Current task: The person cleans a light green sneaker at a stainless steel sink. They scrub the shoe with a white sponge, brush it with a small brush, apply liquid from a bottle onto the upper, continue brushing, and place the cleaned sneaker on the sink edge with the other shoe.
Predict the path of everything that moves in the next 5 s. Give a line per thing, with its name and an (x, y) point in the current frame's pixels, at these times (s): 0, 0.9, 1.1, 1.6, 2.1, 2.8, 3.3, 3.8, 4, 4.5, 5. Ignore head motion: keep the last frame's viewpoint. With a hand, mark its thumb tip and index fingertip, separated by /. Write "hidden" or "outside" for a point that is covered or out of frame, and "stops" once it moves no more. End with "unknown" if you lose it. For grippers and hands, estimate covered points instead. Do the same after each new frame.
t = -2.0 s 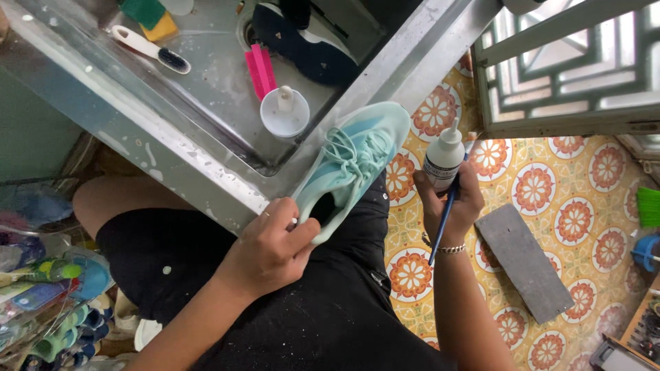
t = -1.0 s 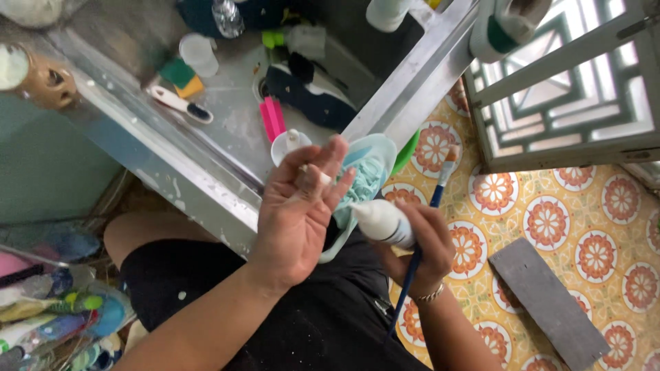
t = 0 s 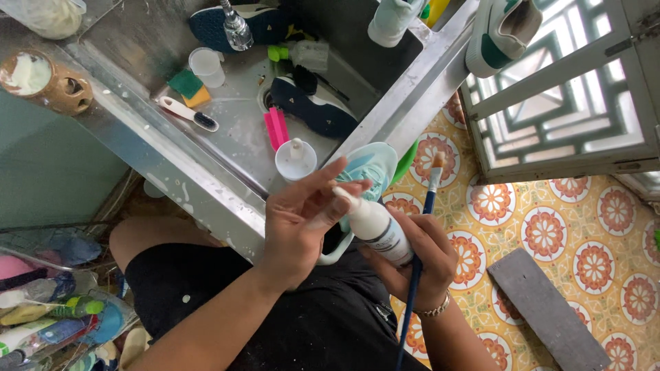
light green sneaker: (365, 177) (365, 177) (365, 177) (365, 177) (365, 177) (339, 194) (348, 183) (354, 184) (353, 183) (350, 186) (348, 174)
small white squeeze bottle: (376, 227) (331, 206) (304, 180) (246, 124) (244, 133) (241, 145) stops
blue-handled paintbrush: (419, 258) (394, 236) (394, 232) (466, 201) (459, 199) (462, 215) (440, 238) (453, 233) (444, 233) (437, 230) (458, 210)
left hand: (345, 200)/(347, 167) (317, 206)/(320, 181) (283, 173)/(284, 152) (254, 120)/(249, 102) (261, 139)/(259, 128) (316, 239)/(292, 195) (317, 243)/(291, 204) (320, 245)/(292, 204) (321, 245)/(293, 204) (318, 244)/(291, 206) (300, 222)/(293, 199)
right hand: (366, 244)/(394, 207) (338, 236)/(361, 188) (358, 212)/(377, 177) (455, 181)/(452, 181) (439, 178)/(448, 180) (429, 186)/(443, 196) (412, 197)/(427, 208) (414, 196)/(429, 207) (406, 197)/(420, 207) (407, 194)/(423, 203) (426, 184)/(438, 191)

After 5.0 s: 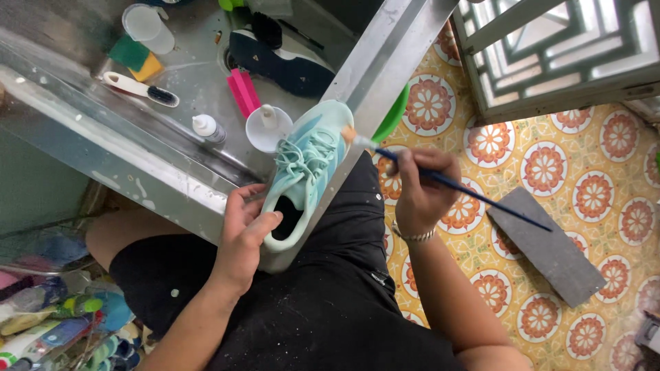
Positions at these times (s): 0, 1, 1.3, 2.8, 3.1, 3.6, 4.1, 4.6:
light green sneaker: (307, 170) (300, 170) (272, 164) (274, 175) (263, 176) (257, 182) (262, 184) (267, 180)
blue-handled paintbrush: (447, 181) (427, 181) (419, 192) (420, 193) (422, 205) (409, 220) (393, 213) (380, 223)
left hand: (275, 215)/(265, 188) (264, 203)/(268, 186) (238, 192)/(267, 188) (233, 218)/(259, 198) (226, 239)/(244, 197) (271, 230)/(216, 183) (278, 230)/(223, 184) (280, 230)/(234, 182)
right hand: (409, 155)/(424, 163) (405, 159)/(418, 166) (401, 177)/(413, 180) (386, 169)/(405, 175) (379, 180)/(399, 186) (368, 197)/(387, 200) (350, 190)/(366, 196) (336, 201)/(347, 209)

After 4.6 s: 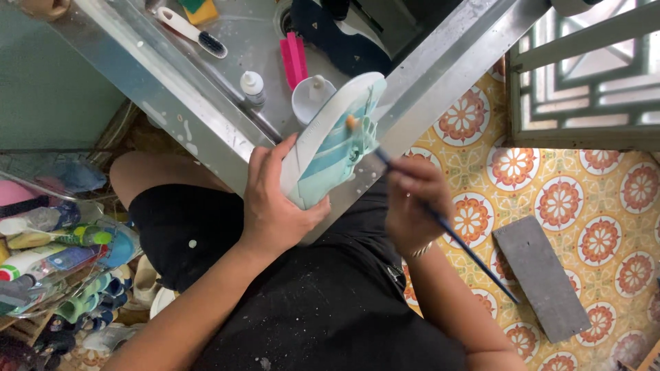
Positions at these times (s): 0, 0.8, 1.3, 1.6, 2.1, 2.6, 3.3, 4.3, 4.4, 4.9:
blue-handled paintbrush: (431, 210) (434, 211) (415, 213) (422, 216) (444, 190) (417, 211) (447, 170) (453, 147) (436, 165) (444, 133)
right hand: (389, 179)/(400, 189) (407, 195)/(403, 191) (408, 192)/(399, 191) (407, 195)/(394, 194) (395, 176)/(404, 178) (382, 177)/(398, 180) (427, 156)/(422, 148) (408, 128)/(419, 131) (406, 134)/(412, 137) (415, 127)/(416, 126)

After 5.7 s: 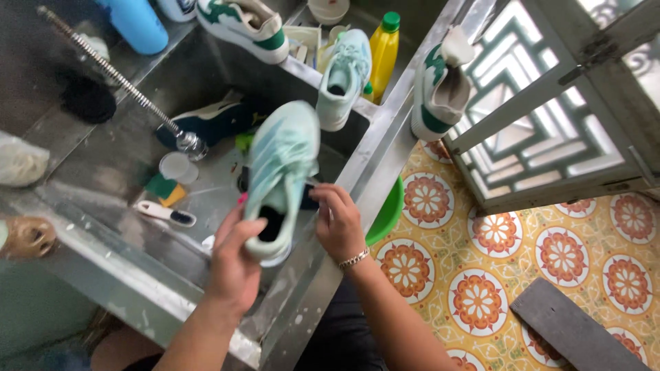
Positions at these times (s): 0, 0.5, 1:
light green sneaker: (280, 175) (379, 111) (372, 114)
blue-handled paintbrush: (312, 192) (293, 180) (289, 182)
left hand: (256, 222)/(263, 200) (368, 120)/(371, 129) (345, 124)/(352, 130)
right hand: (326, 205)/(315, 191) (350, 212)/(345, 212) (350, 209)/(344, 208)

